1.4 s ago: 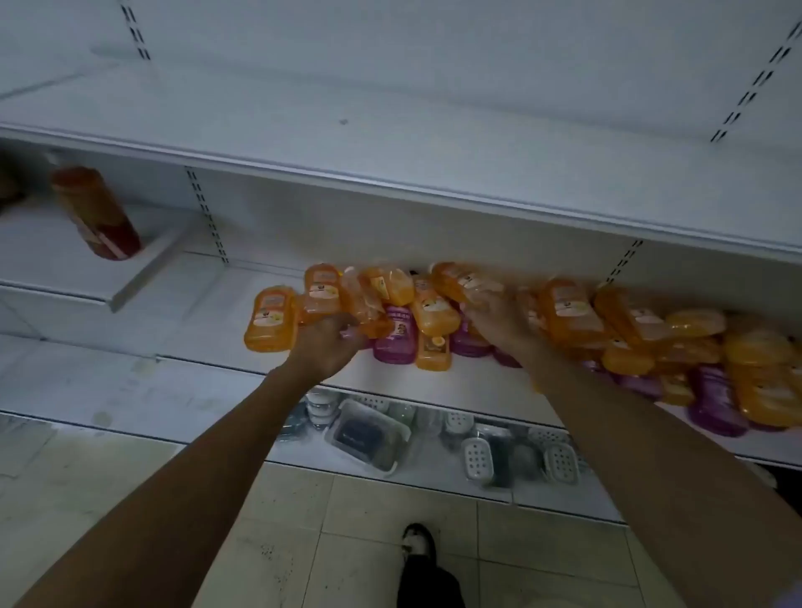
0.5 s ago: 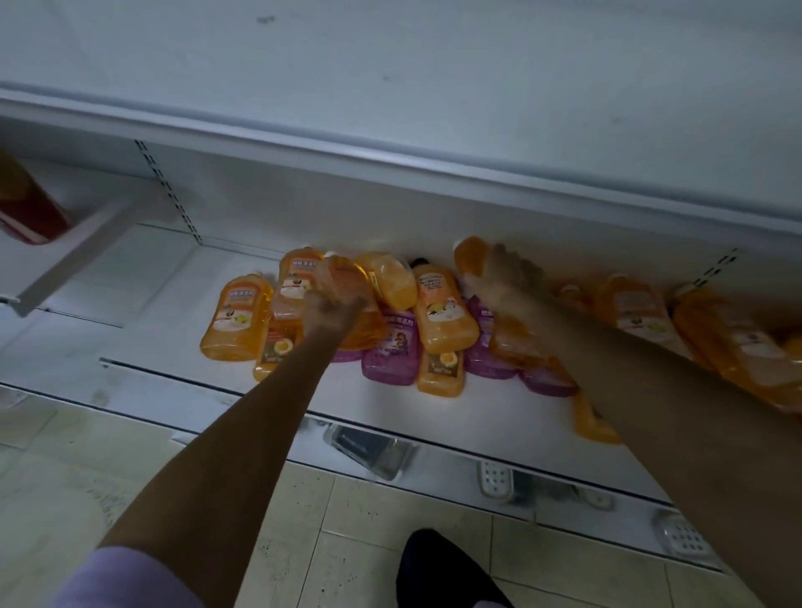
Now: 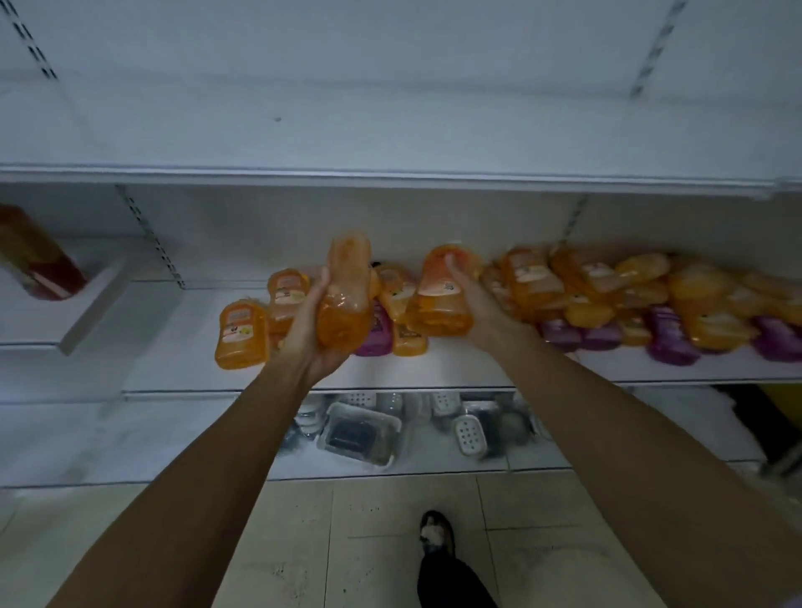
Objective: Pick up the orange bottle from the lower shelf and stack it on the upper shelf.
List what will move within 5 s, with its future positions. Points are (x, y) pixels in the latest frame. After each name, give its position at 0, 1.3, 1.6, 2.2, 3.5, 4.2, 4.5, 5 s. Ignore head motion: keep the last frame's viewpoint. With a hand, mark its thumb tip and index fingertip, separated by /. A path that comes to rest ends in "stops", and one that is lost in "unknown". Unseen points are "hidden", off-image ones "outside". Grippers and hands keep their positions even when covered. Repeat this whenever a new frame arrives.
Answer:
clear orange bottle with white cap: (345, 295) outside outside outside outside stops
clear orange bottle with white cap: (442, 292) outside outside outside outside stops
left hand: (335, 267)/(372, 278) outside outside outside outside outside outside (547, 367)/(500, 358)
right hand: (438, 258)/(433, 274) outside outside outside outside outside outside (520, 317)/(484, 296)

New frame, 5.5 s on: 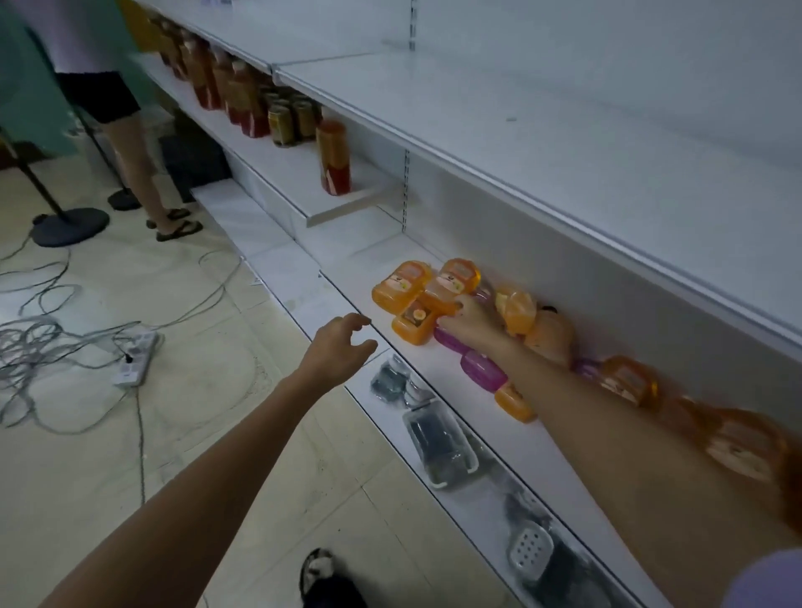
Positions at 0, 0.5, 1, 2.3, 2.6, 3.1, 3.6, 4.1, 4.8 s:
clear orange bottle with white cap: (401, 286) (401, 286) (404, 284) outside hidden hidden hidden hidden hidden
clear orange bottle with white cap: (452, 283) (452, 283) (447, 285) outside hidden hidden hidden hidden hidden
left hand: (374, 338)/(368, 317) (360, 268)/(363, 263) (408, 291)/(391, 288) outside unknown
right hand: (441, 320)/(447, 300) (424, 267)/(454, 274) (427, 268)/(460, 280) unknown

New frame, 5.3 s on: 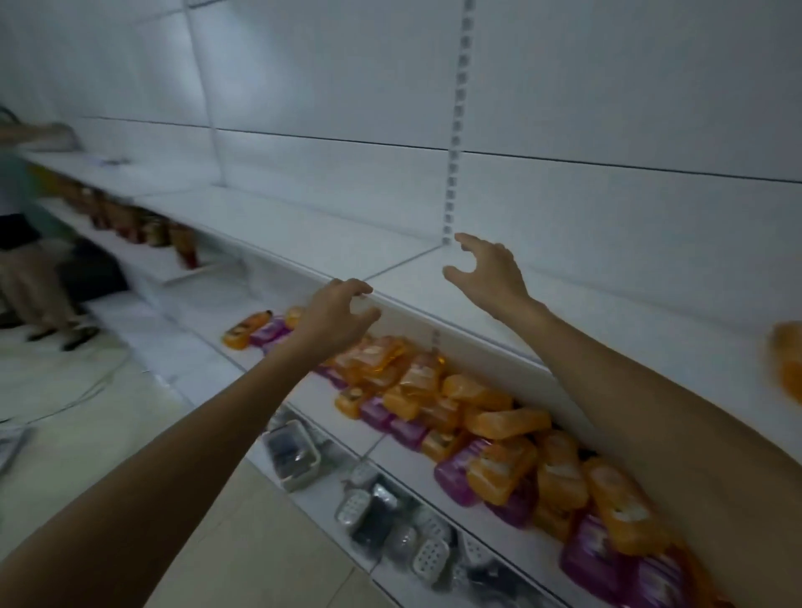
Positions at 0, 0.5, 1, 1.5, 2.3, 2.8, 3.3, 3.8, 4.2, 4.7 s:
wide orange bottle with black cap: (294, 316) (294, 316) (294, 316) (294, 316) (291, 310) (279, 313) (235, 310) (225, 311) (212, 324) (170, 301)
wide orange bottle with black cap: (314, 330) (314, 330) (314, 330) (314, 330) (314, 330) (314, 330) (314, 330) (313, 326) (313, 327) (224, 302)
left hand: (378, 308)/(370, 288) (188, 358)/(188, 344) (220, 328)/(219, 324) (209, 315)/(212, 314) (233, 313)/(237, 318) (242, 312)/(245, 317) (245, 304)/(248, 313) (220, 305)/(233, 312) (210, 318)/(217, 320) (164, 290)/(169, 297)
right hand: (445, 265)/(459, 230) (251, 334)/(257, 310) (280, 323)/(287, 317) (270, 321)/(284, 319) (276, 309)/(300, 303) (275, 305)/(288, 310) (223, 313)/(237, 314) (291, 330)/(321, 321) (287, 327)/(325, 323) (200, 300)/(236, 299)

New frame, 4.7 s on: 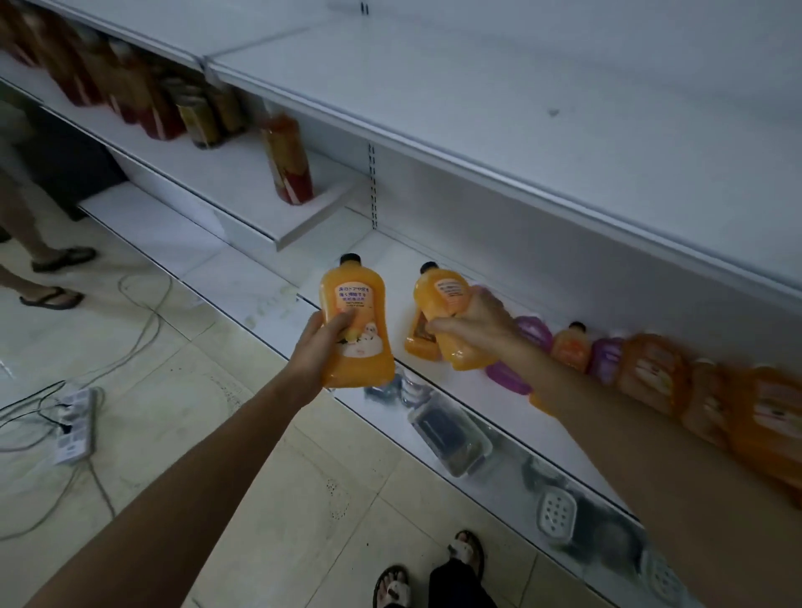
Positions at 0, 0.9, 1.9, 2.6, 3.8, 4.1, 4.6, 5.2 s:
wide orange bottle with black cap: (355, 323) (557, 30) outside outside stops
wide orange bottle with black cap: (454, 316) outside outside outside outside outside hidden hidden
left hand: (351, 309)/(344, 310) outside outside outside (593, 424)/(592, 393) (571, 417)/(563, 394) (487, 344)/(473, 324) (493, 346)/(460, 312)
right hand: (422, 323)/(460, 299) outside outside outside (662, 440)/(673, 407) (667, 439)/(672, 416) (533, 374)/(543, 367) (490, 345)/(532, 334)

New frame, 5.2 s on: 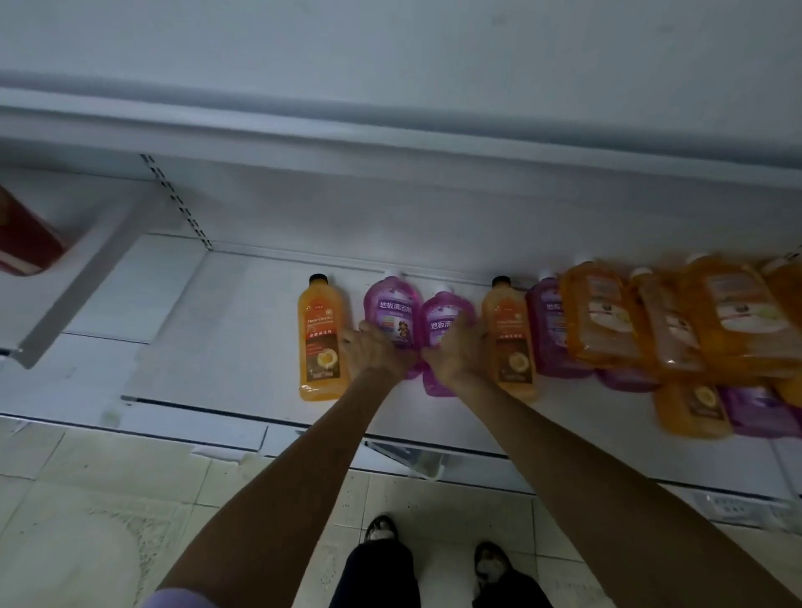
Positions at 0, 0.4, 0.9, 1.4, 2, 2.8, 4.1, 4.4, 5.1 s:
purple bottle with white cap: (393, 320) (381, 359) (274, 408) hidden outside outside outside stops
purple bottle with white cap: (446, 336) (439, 350) (411, 386) outside outside outside outside stops
left hand: (423, 353)/(366, 325) (410, 387)/(367, 354) (299, 441)/(223, 375) unknown
right hand: (418, 352)/(460, 316) (407, 358)/(464, 310) (371, 436)/(409, 303) unknown

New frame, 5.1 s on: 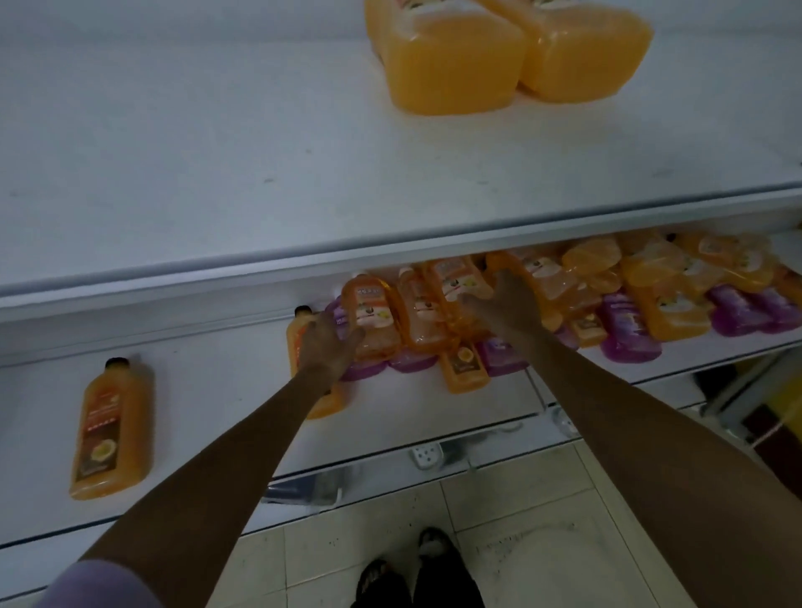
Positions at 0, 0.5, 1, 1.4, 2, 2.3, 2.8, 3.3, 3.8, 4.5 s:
clear orange bottle with white cap: (371, 316) (362, 340) (349, 374) (460, 484) outside outside outside outside outside outside
clear orange bottle with white cap: (460, 293) (463, 299) (467, 305) (623, 434) outside outside outside outside outside outside

